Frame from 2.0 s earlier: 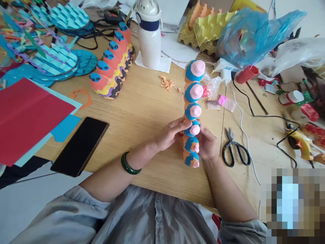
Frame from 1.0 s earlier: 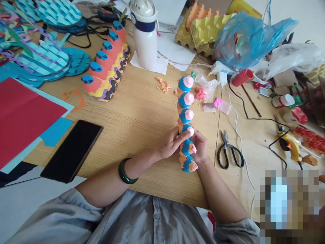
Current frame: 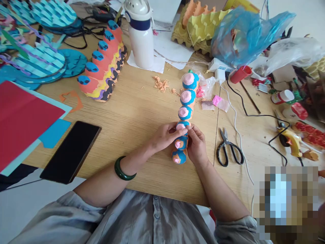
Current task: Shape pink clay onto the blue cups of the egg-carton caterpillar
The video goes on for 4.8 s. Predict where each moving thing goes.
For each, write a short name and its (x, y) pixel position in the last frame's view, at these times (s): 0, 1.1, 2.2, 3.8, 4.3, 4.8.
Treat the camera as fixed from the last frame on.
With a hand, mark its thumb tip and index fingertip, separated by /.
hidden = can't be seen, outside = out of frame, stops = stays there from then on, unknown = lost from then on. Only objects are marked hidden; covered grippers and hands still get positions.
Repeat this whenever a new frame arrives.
left hand: (190, 128)/(186, 133) (185, 118)/(187, 132) (189, 125)/(189, 132) unknown

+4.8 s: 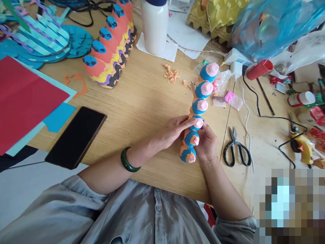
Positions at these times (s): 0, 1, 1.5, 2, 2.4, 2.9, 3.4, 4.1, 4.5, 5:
left hand: (199, 116)/(193, 128) (203, 124)/(196, 126) (200, 118)/(193, 127) (202, 119)/(195, 126) (205, 121)/(194, 126) (197, 114)/(196, 127) (201, 124)/(195, 127) (200, 122)/(193, 129) (196, 118)/(191, 130) (202, 125)/(195, 127)

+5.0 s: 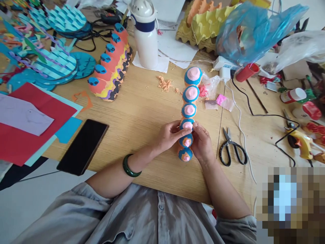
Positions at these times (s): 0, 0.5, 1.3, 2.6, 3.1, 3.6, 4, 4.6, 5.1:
left hand: (192, 128)/(188, 130) (188, 122)/(185, 132) (188, 120)/(186, 133) (194, 132)/(192, 127) (191, 128)/(188, 128) (187, 122)/(186, 132) (187, 120)/(186, 132) (188, 122)/(182, 132) (192, 125)/(189, 131)

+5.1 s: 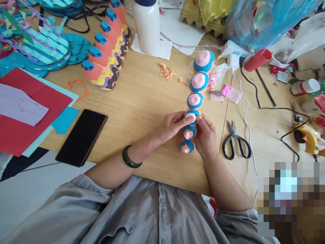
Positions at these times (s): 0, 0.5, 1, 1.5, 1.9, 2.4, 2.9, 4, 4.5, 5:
left hand: (198, 117)/(194, 123) (198, 118)/(193, 121) (200, 126)/(191, 121) (196, 120)/(189, 125) (197, 117)/(191, 125) (191, 112)/(188, 122) (196, 117)/(191, 123) (190, 108)/(189, 125) (196, 114)/(188, 126) (195, 118)/(188, 125)

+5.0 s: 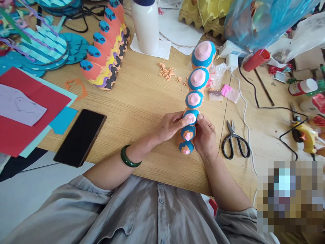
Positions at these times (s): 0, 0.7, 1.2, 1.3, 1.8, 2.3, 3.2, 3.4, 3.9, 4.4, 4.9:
left hand: (194, 118)/(187, 125) (196, 117)/(190, 126) (198, 120)/(190, 125) (197, 119)/(189, 125) (195, 117)/(189, 125) (193, 114)/(185, 125) (196, 116)/(190, 126) (198, 118)/(194, 123) (196, 119)/(191, 125) (198, 119)/(192, 123) (197, 120)/(189, 125)

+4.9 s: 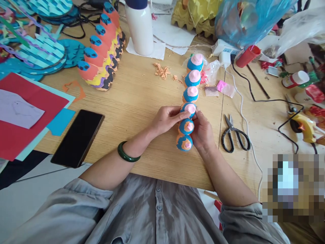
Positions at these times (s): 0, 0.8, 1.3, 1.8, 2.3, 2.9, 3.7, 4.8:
left hand: (194, 112)/(188, 119) (195, 116)/(185, 121) (196, 120)/(189, 118) (194, 113)/(188, 120) (193, 111)/(188, 119) (191, 111)/(189, 95) (193, 111)/(195, 100) (187, 101)/(194, 106)

